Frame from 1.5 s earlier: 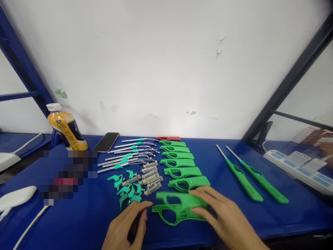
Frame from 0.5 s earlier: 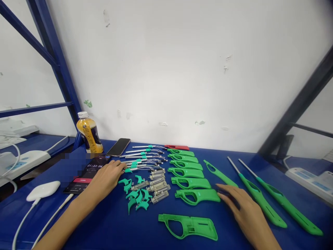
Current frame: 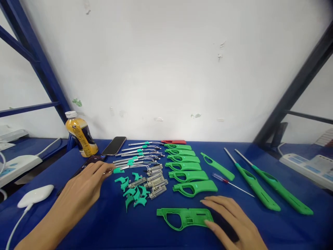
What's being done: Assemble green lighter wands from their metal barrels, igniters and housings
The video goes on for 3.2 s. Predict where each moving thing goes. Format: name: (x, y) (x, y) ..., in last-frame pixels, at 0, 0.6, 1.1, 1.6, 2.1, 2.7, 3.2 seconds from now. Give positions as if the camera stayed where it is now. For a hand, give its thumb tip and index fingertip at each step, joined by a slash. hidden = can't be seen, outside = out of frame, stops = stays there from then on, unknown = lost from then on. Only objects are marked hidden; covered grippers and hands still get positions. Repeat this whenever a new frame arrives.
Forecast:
open green housing half: (186, 217) (184, 224) stops
metal barrel with teal collar and wires: (119, 170) (154, 222) (147, 222) (144, 222) (142, 221) stops
left hand: (107, 171)/(113, 169) (132, 225)/(154, 216) (114, 235)/(147, 220) (135, 236)/(157, 222) (141, 231)/(159, 214) (140, 229)/(158, 213) (138, 231)/(156, 217)
right hand: (207, 217)/(203, 202) (199, 227)/(196, 223) (200, 227)/(197, 223) (201, 228)/(198, 224) (200, 227)/(197, 223) (200, 226)/(197, 225) (201, 224)/(197, 221)

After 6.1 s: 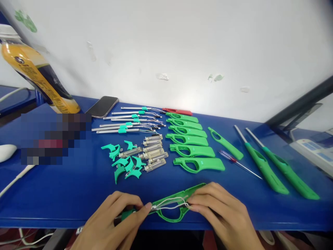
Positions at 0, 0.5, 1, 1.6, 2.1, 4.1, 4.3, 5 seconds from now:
metal barrel with teal collar and wires: (129, 214) (128, 213) (131, 202) (129, 202) (127, 202) (126, 203) (127, 201) (127, 197)
teal plastic trigger: (134, 174) (134, 174) (134, 174) (134, 174) (134, 174) (176, 208) (177, 209) (176, 205)
right hand: (193, 205)/(189, 207) (193, 206)/(187, 207) (195, 204)/(187, 206) (194, 206)/(187, 205) (194, 206)/(185, 206) (193, 205)/(189, 209) (196, 206)/(193, 214) (195, 206)/(191, 210)

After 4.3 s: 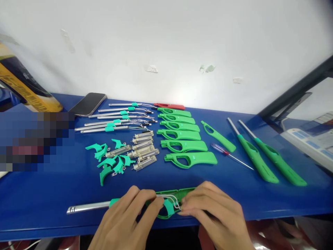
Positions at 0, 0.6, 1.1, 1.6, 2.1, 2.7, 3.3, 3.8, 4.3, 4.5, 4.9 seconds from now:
metal barrel with teal collar and wires: (114, 203) (116, 198) (117, 196) (118, 195) (117, 196) (118, 196) (118, 197) (118, 196) (118, 198) (117, 197) (111, 203)
left hand: (140, 211)/(159, 200) (135, 205)/(156, 195) (141, 202)/(158, 192) (134, 205)/(158, 194) (135, 205)/(156, 195) (132, 209)/(158, 195) (151, 214)/(159, 197) (150, 214)/(163, 197) (153, 212)/(162, 195) (150, 212)/(162, 198) (116, 190)/(132, 180)
right hand: (186, 204)/(183, 212) (184, 203)/(181, 207) (184, 202)/(181, 207) (182, 203)/(180, 207) (182, 188)/(171, 190) (182, 189)/(172, 187) (189, 205)/(182, 207) (190, 201)/(181, 203) (184, 204)/(179, 207) (187, 203)/(178, 200) (181, 185)/(166, 178)

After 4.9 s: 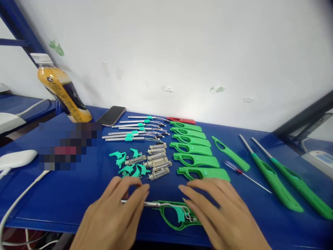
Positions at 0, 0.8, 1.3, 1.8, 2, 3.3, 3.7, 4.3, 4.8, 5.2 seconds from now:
clear igniter gas cartridge: (159, 174) (160, 182) (186, 165) (177, 169) (176, 169) (183, 164) (179, 166) stops
left hand: (135, 195)/(148, 188) (115, 185)/(131, 181) (123, 177)/(134, 172) (169, 156)/(163, 167) (174, 155)/(165, 165) (176, 158)/(169, 168) (177, 155)/(165, 174) (173, 157)/(166, 174) (172, 160)/(170, 163) (170, 162)/(172, 169)
right hand: (194, 198)/(181, 190) (165, 175)/(164, 176) (189, 168)/(184, 159) (171, 173)/(168, 171) (170, 172)/(168, 172) (176, 165)/(171, 165) (174, 168)/(168, 165) stops

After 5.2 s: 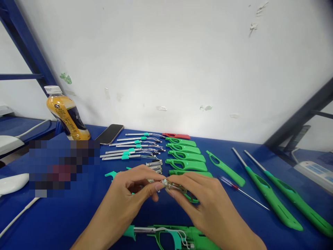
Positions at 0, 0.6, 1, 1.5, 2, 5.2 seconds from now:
clear igniter gas cartridge: (174, 185) (175, 186) (176, 184) (177, 185) (175, 186) (195, 243)
left hand: (164, 181)/(167, 188) (166, 178)/(164, 184) (164, 177)/(161, 181) (160, 176)/(164, 183) (156, 175)/(161, 183) unknown
right hand: (168, 189)/(161, 185) (169, 189)/(161, 186) (171, 189)/(162, 182) (173, 190)/(160, 182) (169, 194)/(162, 190) (191, 230)/(183, 228)

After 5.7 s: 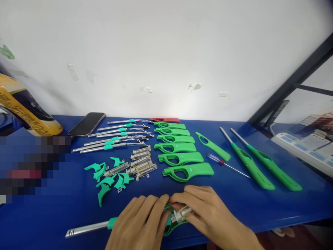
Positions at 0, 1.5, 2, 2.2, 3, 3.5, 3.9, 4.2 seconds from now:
open green housing half: (174, 219) (179, 216) (179, 218) (179, 218) (179, 220) (179, 220) (182, 216) (183, 216)
metal barrel with teal collar and wires: (113, 224) (113, 227) (113, 227) (113, 229) (113, 229) (111, 236) (111, 235) (117, 218)
clear igniter gas cartridge: (182, 213) (187, 208) (186, 210) (187, 211) (186, 212) (186, 210) (187, 205) (190, 206)
left hand: (158, 213)/(168, 207) (157, 213)/(171, 208) (156, 213)/(170, 208) (155, 214)/(170, 208) (154, 218)/(168, 213) (151, 222)/(169, 214) (165, 223)/(170, 211) (168, 225)/(172, 212)
right hand: (175, 207)/(170, 204) (188, 206)/(180, 207) (187, 212)/(180, 209) (187, 213)/(179, 210) (184, 215)/(178, 209) (185, 210)/(179, 212) (187, 200)/(179, 199) (186, 204)/(186, 206)

